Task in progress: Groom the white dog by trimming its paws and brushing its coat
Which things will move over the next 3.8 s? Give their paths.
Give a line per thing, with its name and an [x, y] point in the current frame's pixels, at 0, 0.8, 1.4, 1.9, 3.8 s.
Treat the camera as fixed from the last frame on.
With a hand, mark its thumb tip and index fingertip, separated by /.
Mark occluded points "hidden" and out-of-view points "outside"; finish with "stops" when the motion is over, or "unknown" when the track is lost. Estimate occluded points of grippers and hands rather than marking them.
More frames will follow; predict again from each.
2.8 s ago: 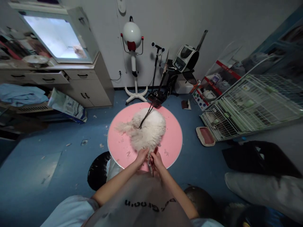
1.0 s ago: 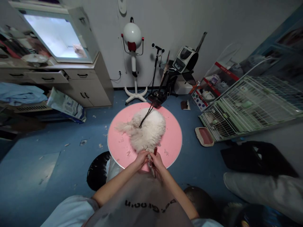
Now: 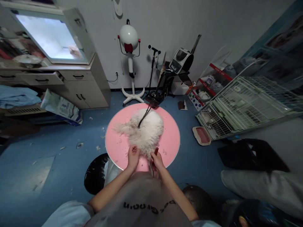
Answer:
left hand: [142, 149]/[142, 148] [150, 153]/[149, 155] [150, 151]/[149, 154] unknown

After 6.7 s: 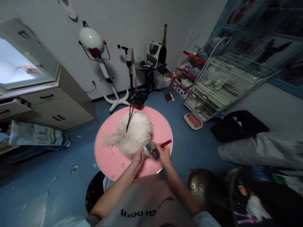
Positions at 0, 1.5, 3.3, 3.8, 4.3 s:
slicker brush with red handle: [158, 148] [157, 146] [153, 141] [163, 138] [164, 138]
left hand: [144, 147]/[144, 146] [142, 147]/[142, 146] [138, 147]/[138, 143] unknown
right hand: [161, 145]/[162, 145] [158, 143]/[159, 144] [157, 136]/[158, 136] [162, 135]/[162, 137] [162, 135]/[162, 135]

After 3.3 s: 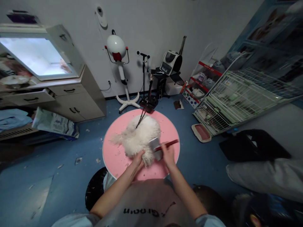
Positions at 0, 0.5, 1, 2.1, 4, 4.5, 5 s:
slicker brush with red handle: [161, 147] [172, 146] [172, 146] [173, 150] [164, 150] [163, 140] [160, 138]
right hand: [166, 142]/[167, 143] [171, 143]/[171, 145] [171, 142]/[171, 143] [174, 146]/[175, 146] [166, 146]/[167, 147] [161, 137]/[161, 138] [157, 138]/[159, 139]

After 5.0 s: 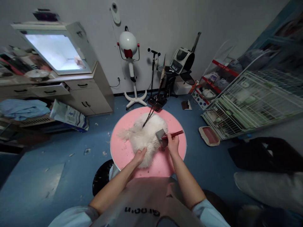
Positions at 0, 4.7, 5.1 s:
slicker brush with red handle: [167, 137] hidden [167, 151]
left hand: [146, 148]/[146, 151] [154, 147]/[157, 147] [153, 147]/[156, 147]

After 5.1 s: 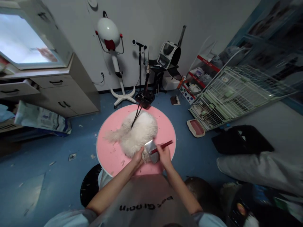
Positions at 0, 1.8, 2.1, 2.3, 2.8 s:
slicker brush with red handle: [157, 149] [161, 166] [164, 169] [167, 168] [178, 170]
right hand: [164, 143]/[164, 144] [160, 170]/[156, 172] [167, 172]/[162, 174] [169, 171]/[165, 172] [178, 173]/[174, 176]

